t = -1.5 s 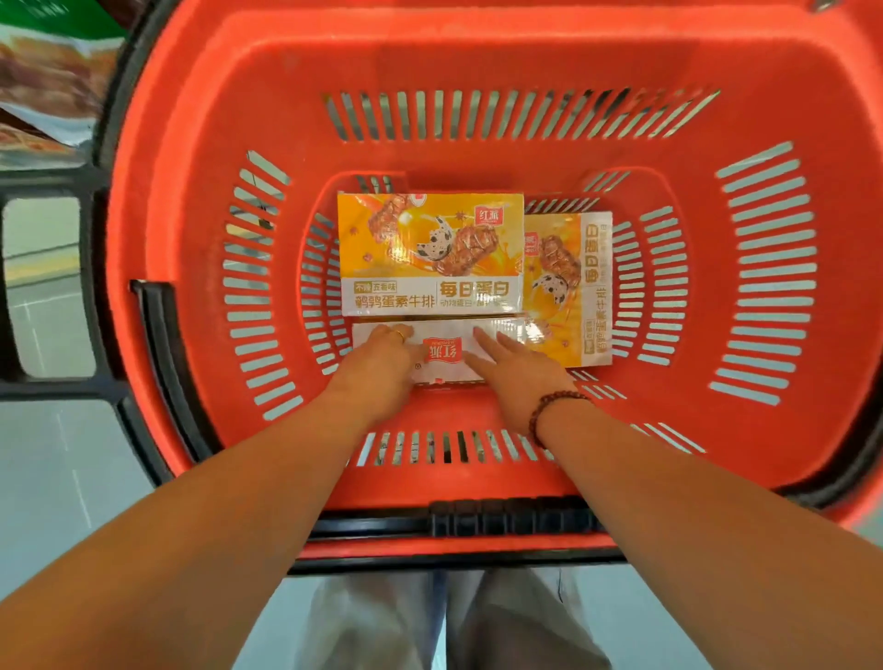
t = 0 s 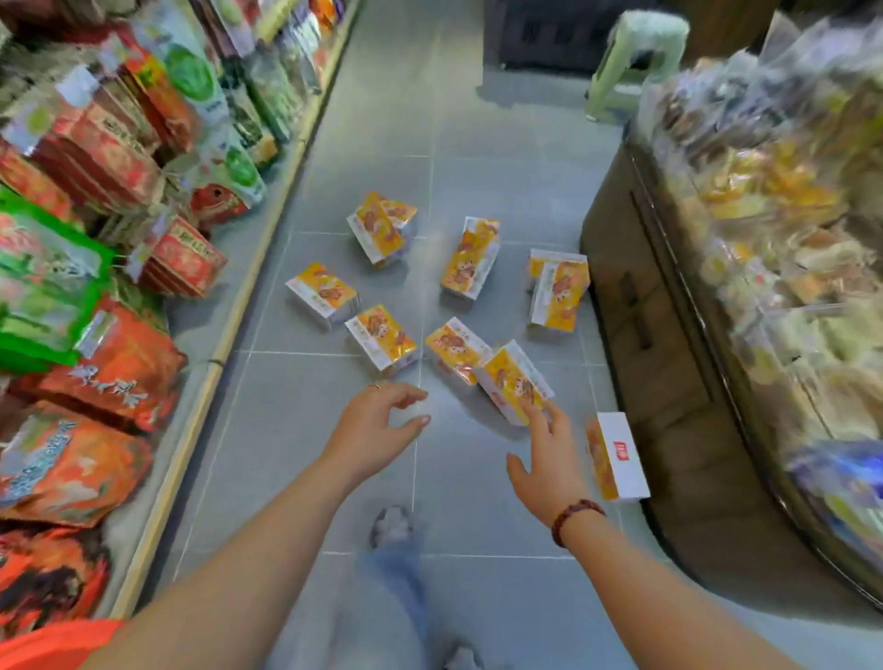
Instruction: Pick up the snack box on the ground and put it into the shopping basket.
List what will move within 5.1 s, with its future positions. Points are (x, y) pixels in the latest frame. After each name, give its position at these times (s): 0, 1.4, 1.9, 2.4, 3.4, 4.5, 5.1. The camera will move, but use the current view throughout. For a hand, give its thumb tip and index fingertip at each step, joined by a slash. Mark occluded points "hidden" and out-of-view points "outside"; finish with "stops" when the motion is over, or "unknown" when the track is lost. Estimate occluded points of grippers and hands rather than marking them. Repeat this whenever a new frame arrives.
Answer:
yellow and white snack box: (515, 383) (524, 370) (520, 370) (509, 258) (444, 157) outside outside
left hand: (426, 420)/(426, 397) (514, 371)/(517, 348) (505, 371)/(510, 344) (493, 265)/(489, 229) (453, 196)/(380, 124) outside outside
right hand: (508, 451)/(523, 394) (525, 397)/(547, 384) (517, 389)/(550, 380) (522, 275)/(554, 245) (503, 170)/(471, 75) outside outside

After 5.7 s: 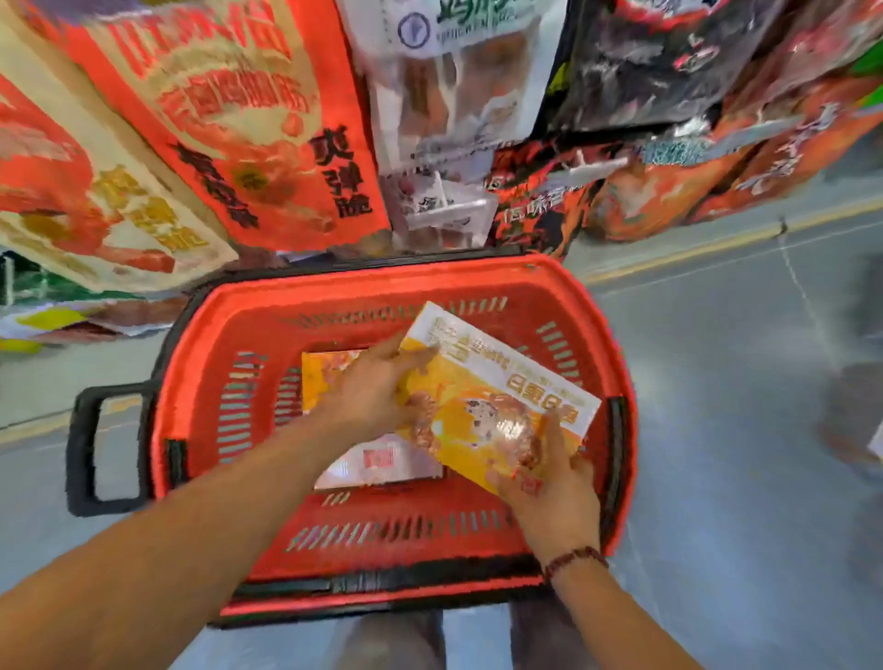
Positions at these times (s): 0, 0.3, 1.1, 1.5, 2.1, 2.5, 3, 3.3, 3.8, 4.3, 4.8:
yellow and white snack box: (490, 403) (493, 397) (501, 408) (500, 407) (500, 433) stops
left hand: (428, 409)/(437, 343) (454, 412)/(486, 359) (467, 396)/(507, 376) (462, 404)/(504, 383) (488, 405)/(500, 379) (689, 498)/(724, 438) unknown
right hand: (491, 475)/(549, 402) (469, 448)/(527, 412) (464, 443)/(516, 432) (467, 436)/(504, 406) (522, 440)/(544, 426) outside unknown

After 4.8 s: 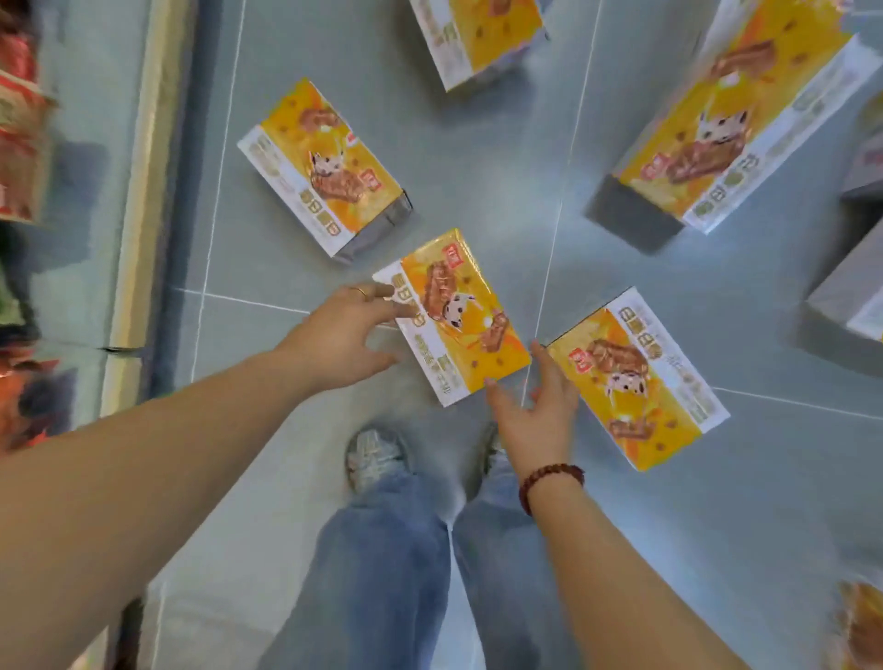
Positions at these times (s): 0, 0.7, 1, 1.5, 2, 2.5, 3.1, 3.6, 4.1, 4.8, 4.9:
yellow and white snack box: (453, 318) (455, 314) (390, 196) hidden hidden hidden hidden hidden outside outside outside
left hand: (399, 351)/(416, 304) (425, 321)/(432, 255) (318, 256)/(276, 125) unknown
right hand: (488, 379)/(531, 336) (441, 357)/(514, 321) (400, 274)/(487, 122) unknown

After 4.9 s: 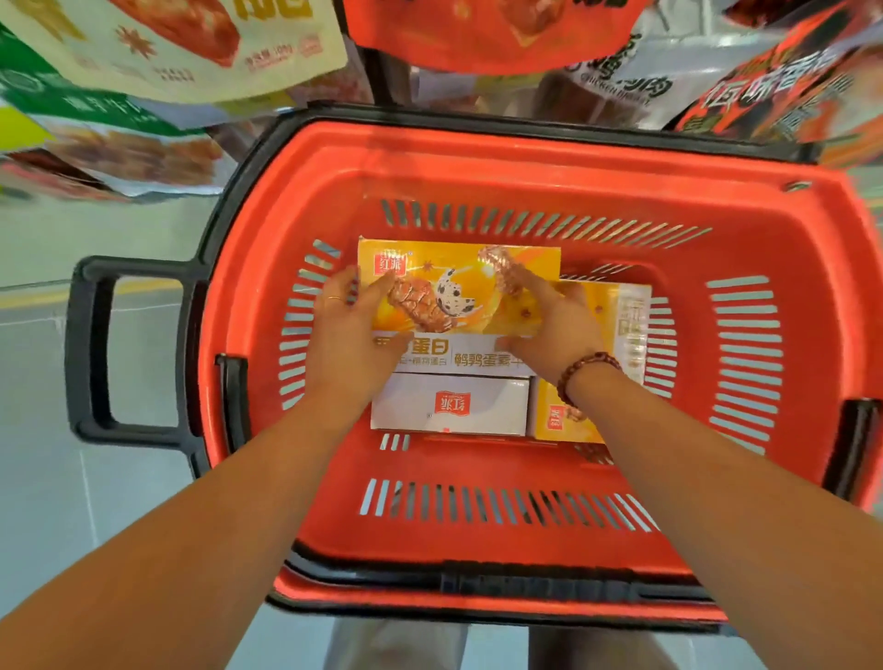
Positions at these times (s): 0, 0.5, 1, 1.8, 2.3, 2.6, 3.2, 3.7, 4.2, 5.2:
yellow and white snack box: (458, 304) (480, 326) stops

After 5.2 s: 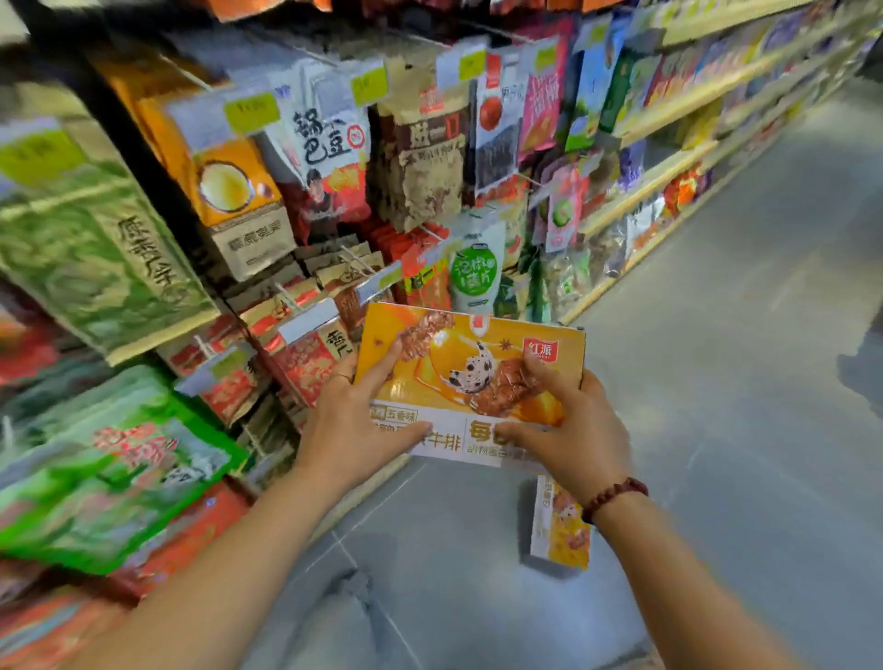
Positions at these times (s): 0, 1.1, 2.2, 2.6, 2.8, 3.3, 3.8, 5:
yellow and white snack box: (469, 384) hidden outside outside outside outside outside hidden

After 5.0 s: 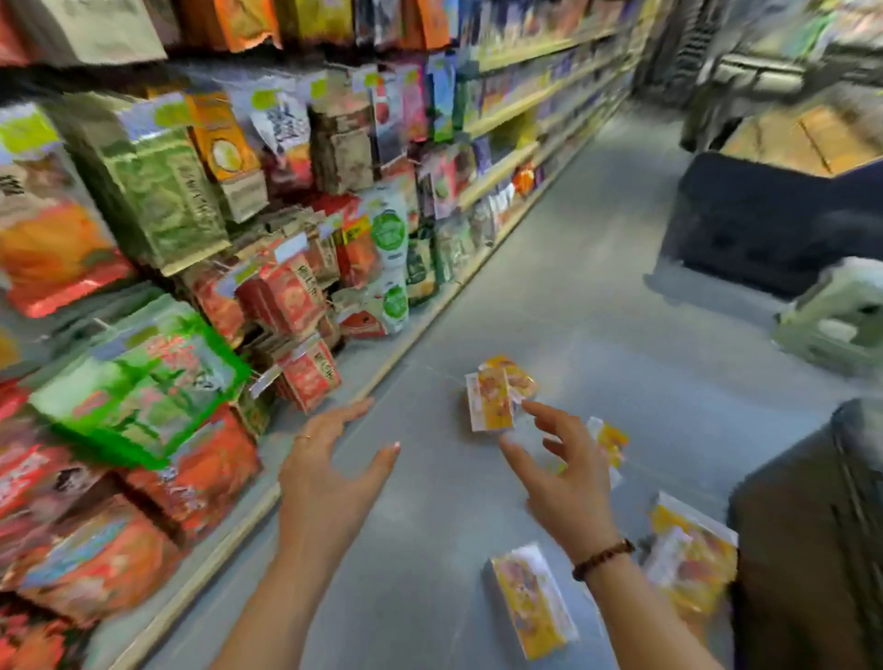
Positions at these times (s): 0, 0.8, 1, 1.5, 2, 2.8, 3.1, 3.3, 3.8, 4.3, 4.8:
yellow and white snack box: (490, 399) (490, 399) (490, 399) (490, 399) (496, 396) (495, 410) (496, 408) (501, 390) (534, 279) (540, 205) (526, 185)
left hand: (395, 446)/(376, 404) (465, 282)/(463, 258) (482, 277)/(479, 261) (505, 302)/(508, 291) (488, 375)/(497, 369) (479, 398)/(497, 381) (481, 397)/(500, 378) (486, 378)/(501, 357) (522, 270)/(524, 237) (527, 196)/(523, 158) (530, 180)/(507, 147)
right hand: (503, 440)/(519, 406) (521, 319)/(538, 298) (528, 305)/(543, 290) (535, 322)/(544, 318) (490, 389)/(508, 389) (481, 409)/(514, 406) (485, 408)/(515, 400) (492, 389)/(520, 379) (536, 277)/(557, 252) (545, 203)/(563, 171) (546, 183)/(549, 146)

